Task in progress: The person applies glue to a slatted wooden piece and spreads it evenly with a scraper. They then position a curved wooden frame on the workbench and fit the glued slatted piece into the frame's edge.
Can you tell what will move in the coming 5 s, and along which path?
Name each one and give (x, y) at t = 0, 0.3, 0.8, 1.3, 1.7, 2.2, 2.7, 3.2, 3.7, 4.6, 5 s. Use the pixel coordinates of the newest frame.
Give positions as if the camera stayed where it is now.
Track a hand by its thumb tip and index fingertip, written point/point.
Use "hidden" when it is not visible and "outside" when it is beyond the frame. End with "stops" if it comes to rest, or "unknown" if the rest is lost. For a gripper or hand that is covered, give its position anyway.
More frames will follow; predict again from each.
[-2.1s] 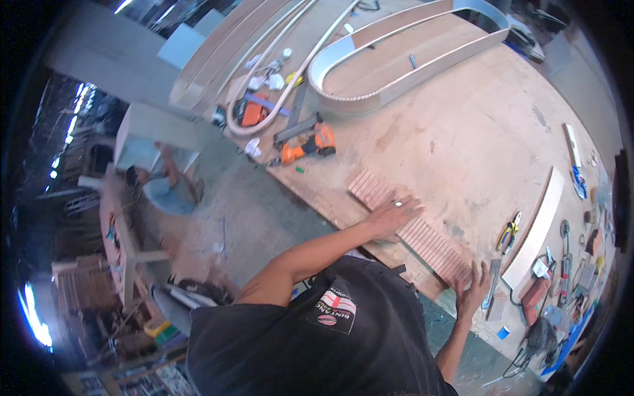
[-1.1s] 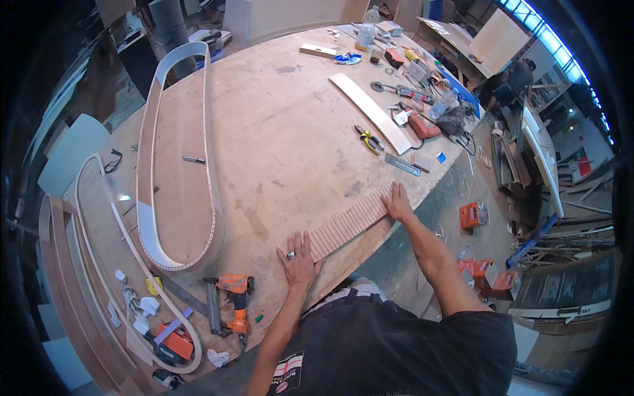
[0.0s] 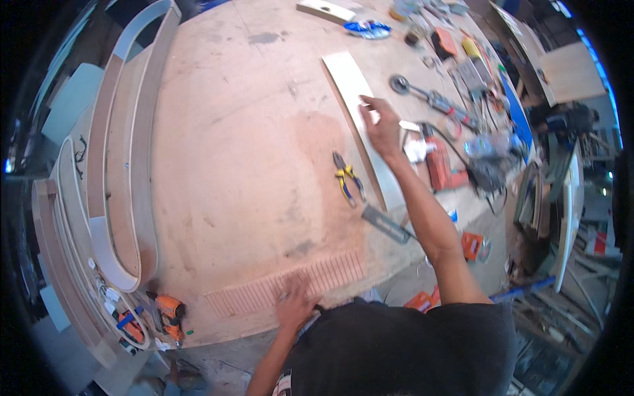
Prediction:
slatted wooden strip: (287, 286) (287, 286) (287, 286) (287, 286) (280, 278) (284, 274) (286, 275) (284, 278) (294, 269) stops
blue and white glue pouch: (368, 30) (368, 30) (375, 32) (404, 74) (282, 303) (258, 308) (244, 308) (255, 304) (244, 296) (262, 325) (244, 310)
left hand: (320, 300)/(305, 276) (220, 323)/(200, 326) (241, 297)/(216, 297) (213, 305)/(209, 303) (223, 302)/(218, 294) (227, 302)/(220, 297) (227, 304)/(209, 288) (234, 316)/(206, 295) (255, 301)/(265, 288) (227, 305)/(268, 316) (234, 319)/(206, 296)
right hand: (362, 108)/(363, 98) (367, 38)/(373, 23) (359, 37)/(373, 36) (402, 103)/(416, 62) (282, 314)/(276, 282) (255, 313)/(263, 300) (245, 311)/(246, 293) (257, 304)/(257, 293) (256, 300)/(255, 285) (256, 328)/(264, 311) (241, 318)/(251, 299)

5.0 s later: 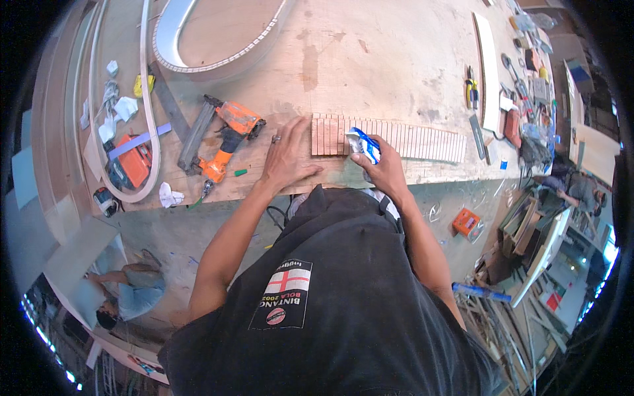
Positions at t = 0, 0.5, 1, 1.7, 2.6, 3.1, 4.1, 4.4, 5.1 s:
blue and white glue pouch: (364, 146) (341, 134) (353, 142) (376, 142) (348, 136) (398, 136) (367, 144) (366, 146) (455, 152)
left hand: (320, 165)/(305, 120) (319, 158)/(310, 117) (320, 157)/(310, 119) (315, 157)/(307, 121) (320, 154)/(310, 117) (316, 153)/(310, 118) stops
right hand: (352, 156)/(365, 141) (339, 138)/(351, 136) (346, 150)/(351, 131) (376, 148)/(372, 134) (351, 141)/(356, 135) (405, 144)/(408, 136) (365, 148)/(374, 141) (367, 151)/(372, 141) (456, 155)/(461, 154)

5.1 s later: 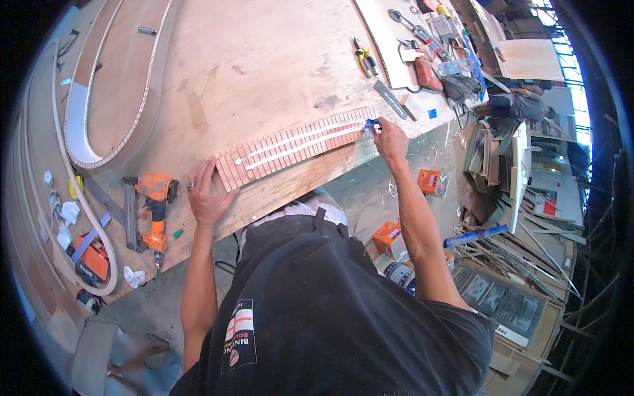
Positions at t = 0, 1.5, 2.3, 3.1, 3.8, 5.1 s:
blue and white glue pouch: (372, 126) (432, 119) (428, 108) (426, 110) (443, 107) (423, 112)
left hand: (234, 189)/(214, 159) (220, 198)/(188, 175) (199, 195)/(186, 197) (194, 198)/(185, 201) (195, 199)/(188, 202) (187, 204)/(186, 205)
right hand: (374, 129)/(379, 125) (428, 115)/(417, 111) (418, 99)/(413, 99) (414, 102)/(410, 103) (440, 104)/(435, 103) (425, 116)/(432, 118)

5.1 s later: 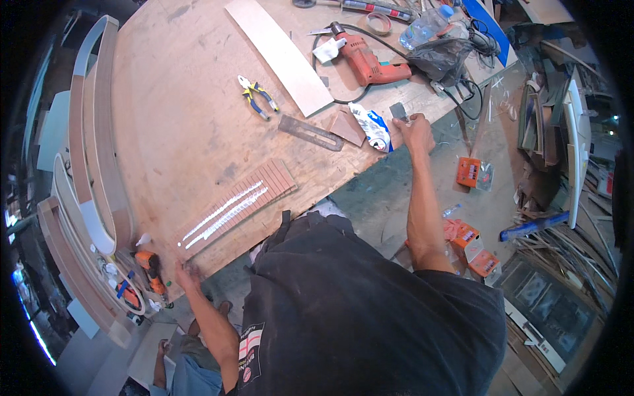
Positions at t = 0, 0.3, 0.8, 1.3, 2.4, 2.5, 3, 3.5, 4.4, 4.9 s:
small blue scraper card: (399, 112) (403, 112) (298, 187) (236, 218) (197, 230) (185, 242) (228, 210) (222, 219) (171, 260) (162, 260)
left hand: (176, 260)/(180, 257) (174, 261)/(176, 258) (175, 254)/(170, 254) (198, 259)/(168, 240) (198, 255)/(174, 237) stops
right hand: (398, 121)/(414, 118) (405, 116)/(416, 120) (326, 186)/(339, 176) (265, 208)/(275, 197) (236, 212)/(230, 204) (220, 228)/(213, 221) (271, 196)/(270, 189) (261, 201)/(262, 195) (199, 254)/(196, 249) (191, 251)/(188, 245)

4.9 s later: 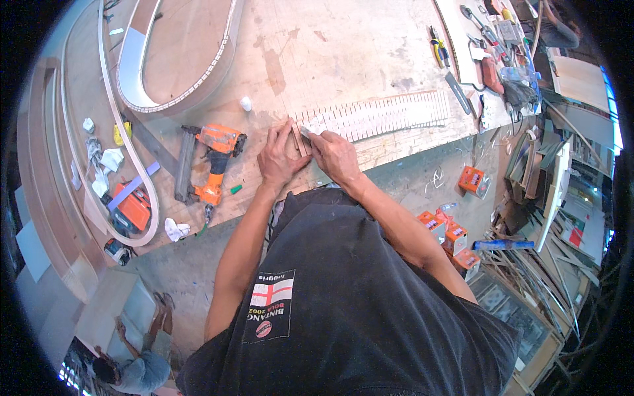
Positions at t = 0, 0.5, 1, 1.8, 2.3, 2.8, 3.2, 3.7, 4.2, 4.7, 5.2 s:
small blue scraper card: (305, 133) (331, 134) (354, 133) (342, 131) (428, 109) (359, 120) (400, 104) (417, 110) (409, 117) (484, 122) (489, 154)
left hand: (311, 156)/(290, 119) (311, 156)/(291, 120) (310, 156)/(290, 120) (306, 150)/(283, 114) (307, 152)/(285, 117) (305, 152)/(282, 118) (307, 152)/(284, 119) (306, 152)/(283, 119) (298, 155)/(274, 122) (456, 134)/(451, 114) (476, 121)/(471, 105)
right hand: (314, 145)/(311, 135) (341, 147)/(338, 135) (360, 144)/(356, 132) (345, 144)/(346, 136) (427, 117)/(428, 111) (361, 131)/(360, 125) (402, 116)/(400, 105) (416, 119)/(415, 112) (419, 124)/(416, 120) (486, 126)/(484, 122) (491, 160)/(490, 158)

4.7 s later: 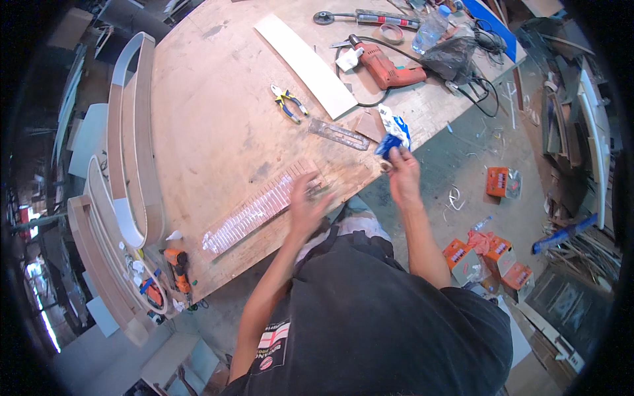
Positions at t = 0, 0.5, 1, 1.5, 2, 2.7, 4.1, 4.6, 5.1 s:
blue and white glue pouch: (395, 125) (400, 122) (319, 186) (247, 224) (271, 201) (290, 182) (218, 249) (192, 240) (203, 193)
small blue scraper card: (388, 147) (450, 169) (457, 136) (378, 130) (401, 148) (406, 146) (254, 216) (262, 198) (313, 172)
left hand: (334, 194)/(318, 174) (407, 139)/(388, 125) (330, 176)/(315, 160) (263, 220)/(257, 220) (279, 203)/(270, 196) (295, 187)/(285, 186) (228, 249)/(222, 241) (202, 237)/(199, 227) (213, 193)/(202, 180)
right hand: (393, 150)/(390, 146) (455, 176)/(454, 174) (462, 142)/(458, 140) (384, 133)/(381, 130) (408, 151)/(406, 150) (412, 148)/(411, 149) (256, 213)/(259, 214) (263, 198)/(267, 194) (320, 173)/(318, 168)

